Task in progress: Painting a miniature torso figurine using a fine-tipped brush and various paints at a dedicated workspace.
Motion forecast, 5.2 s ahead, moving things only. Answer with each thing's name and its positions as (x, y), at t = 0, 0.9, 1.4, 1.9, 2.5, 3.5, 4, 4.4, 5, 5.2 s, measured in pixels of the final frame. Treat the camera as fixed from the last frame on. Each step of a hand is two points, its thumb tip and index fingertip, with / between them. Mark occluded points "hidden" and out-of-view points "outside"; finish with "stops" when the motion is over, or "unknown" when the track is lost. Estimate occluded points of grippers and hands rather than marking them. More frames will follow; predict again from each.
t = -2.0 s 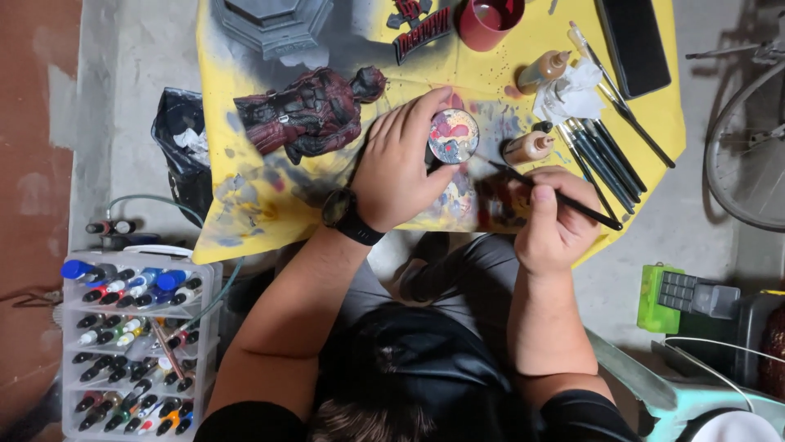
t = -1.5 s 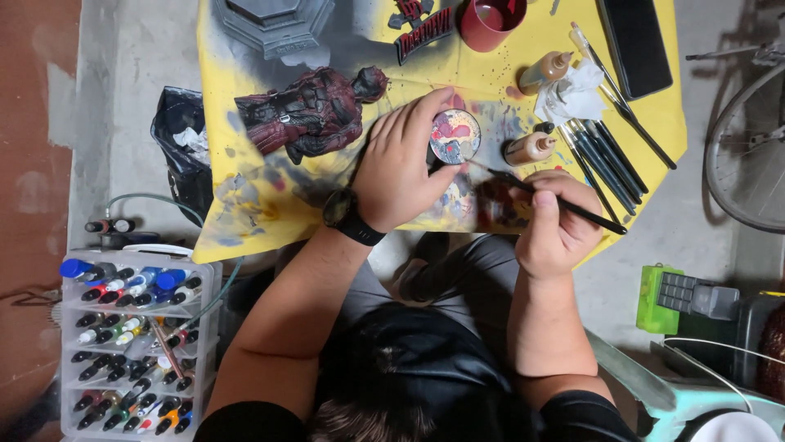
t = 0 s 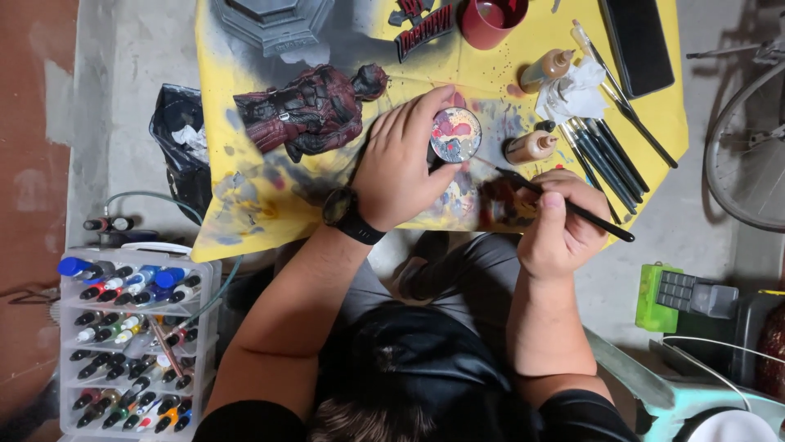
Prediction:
black fine-tipped paintbrush: (554, 198) (589, 248) (644, 154) (644, 157) (663, 133) (665, 135) (678, 144) (668, 136) (619, 254) (582, 277)
round jar with paint-smeared lid: (455, 135) (439, 116) stops
left hand: (454, 165)/(450, 90) (450, 155)/(426, 73) (458, 139)/(447, 89) (457, 137)/(446, 86) (458, 136)/(445, 84) (458, 137)/(444, 82) (455, 138)/(443, 83) (457, 142)/(445, 82) (459, 145)/(445, 84) (468, 156)/(464, 119)
right hand: (552, 191)/(548, 193) (574, 240)/(573, 226) (624, 135)/(625, 126) (620, 140)/(620, 133) (648, 115)/(634, 124) (652, 116)/(638, 123) (667, 123)/(653, 127) (659, 130)/(650, 117) (594, 255)/(600, 237) (544, 278)/(582, 258)

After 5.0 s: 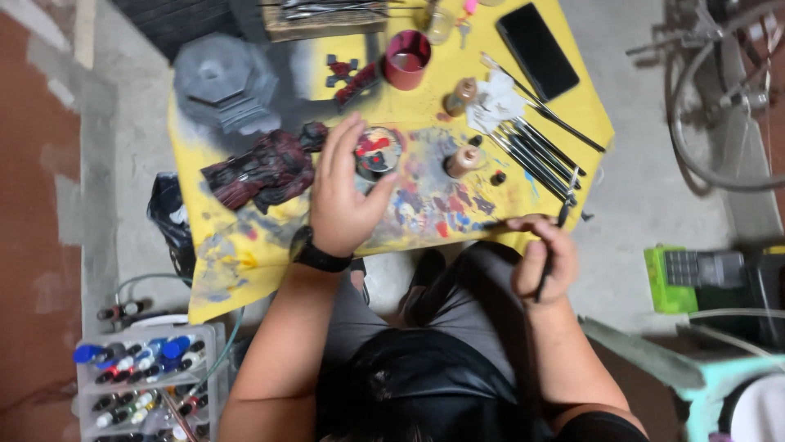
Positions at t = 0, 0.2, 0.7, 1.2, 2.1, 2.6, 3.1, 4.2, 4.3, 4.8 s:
black fine-tipped paintbrush: (557, 236) (535, 264) (508, 296) (437, 284) (409, 290) (433, 294) (477, 308) (394, 209) (345, 209) (381, 223)
left hand: (393, 171)/(364, 124) (398, 178)/(384, 149) (476, 317)/(473, 323) (428, 312)/(432, 307) (410, 300)/(412, 294) (424, 310)/(419, 315) (446, 301)/(441, 319) (371, 239)/(369, 242) (343, 234)/(342, 231) outside
right hand: (536, 242)/(537, 225) (505, 273)/(527, 247) (469, 317)/(496, 296) (458, 329)/(452, 318) (428, 302)/(428, 286) (435, 304)/(419, 290) (487, 326)/(469, 309) (462, 340)/(457, 320) (443, 328)/(435, 309) (436, 308)/(437, 304)

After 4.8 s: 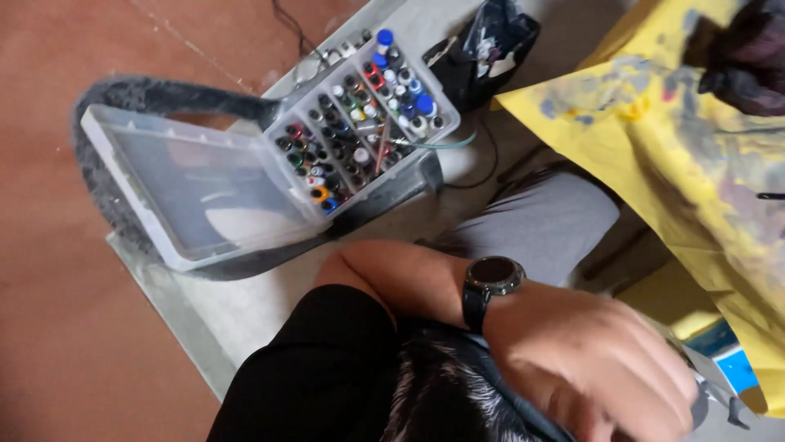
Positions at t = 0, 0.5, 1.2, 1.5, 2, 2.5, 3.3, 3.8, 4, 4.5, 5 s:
left hand: (588, 433)/(615, 429) outside (548, 407)/(582, 417) (589, 305)/(603, 313) (562, 292)/(591, 267) (564, 292)/(591, 265) (549, 289)/(563, 283) (318, 175)/(307, 175) (317, 181)/(305, 177) (320, 175)/(305, 176) (292, 110)/(295, 93)
right hand: (580, 305)/(577, 304) (600, 314)/(594, 306) (599, 309)/(593, 307) (595, 314)/(588, 308) (597, 311)/(593, 305) (592, 308)/(594, 302) (601, 310)/(598, 303) (610, 307)/(607, 300) (620, 313)/(615, 304) (616, 307)/(616, 299) (620, 313)/(620, 297)

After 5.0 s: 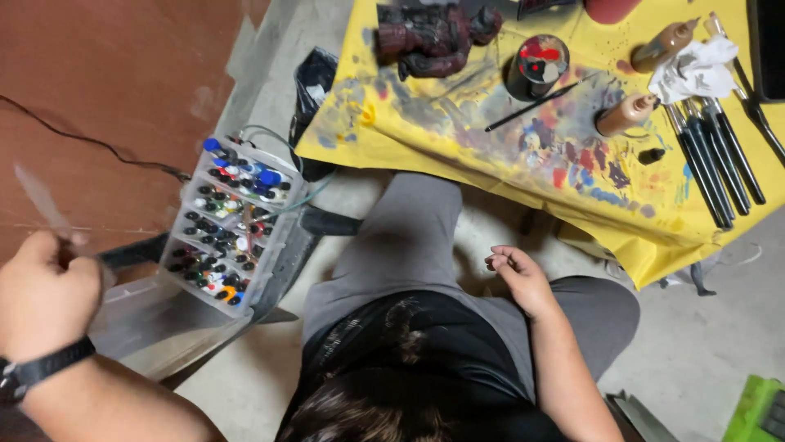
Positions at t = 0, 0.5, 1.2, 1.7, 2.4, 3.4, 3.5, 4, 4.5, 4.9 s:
black fine-tipped paintbrush: (537, 104) (537, 104) (537, 104) (543, 107) (614, 187) (632, 240) (664, 260) (747, 286) (674, 289) (607, 297)
clear plastic bag with white label: (47, 209) (473, 210) (501, 212) (484, 166) (469, 145) (555, 131) (552, 130) (561, 129) (570, 129) (519, 124)
left hand: (81, 266)/(85, 250) (396, 224)/(413, 239) (434, 189)/(429, 194) (427, 140)/(433, 140) (402, 109)/(423, 97) (506, 119)/(513, 121) (501, 118)/(507, 117) (495, 116)/(521, 110) (526, 128)/(533, 112) (581, 197)/(597, 127)
right hand: (497, 262)/(494, 248) (547, 270)/(515, 234) (549, 226)/(553, 227) (534, 124)/(526, 110) (625, 184)/(595, 178) (641, 214)/(628, 200) (675, 230)/(654, 206) (779, 323)/(763, 284) (682, 307)/(680, 281) (617, 299)/(609, 278)

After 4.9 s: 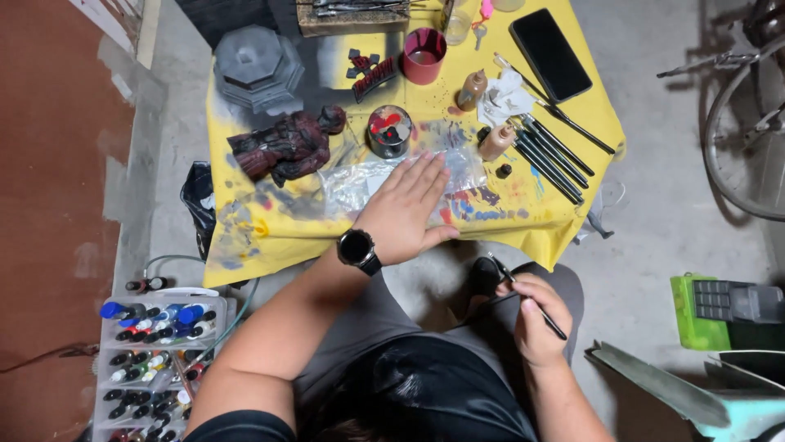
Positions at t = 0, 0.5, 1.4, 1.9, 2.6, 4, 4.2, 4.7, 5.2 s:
black fine-tipped paintbrush: (526, 295) (525, 295) (546, 297) (492, 279) (501, 285) (505, 287) (513, 290) (515, 290) (509, 292)
brown paint dropper bottle: (471, 90) (471, 90) (457, 120) (404, 178) (424, 170) (459, 119) (464, 100) stops
left hand: (461, 234)/(446, 172) (470, 170)/(467, 142) (476, 125)/(461, 110) (408, 186)/(406, 161) (413, 166)/(419, 156) (464, 133)/(461, 95) (459, 114)/(463, 84) (491, 156)/(478, 119) (507, 156)/(493, 129)
right hand: (528, 301)/(515, 286) (520, 291)/(502, 290) (537, 288)/(519, 293) (491, 275)/(479, 283) (494, 279)/(485, 289) (495, 278)/(486, 287) (504, 279)/(493, 288) stops

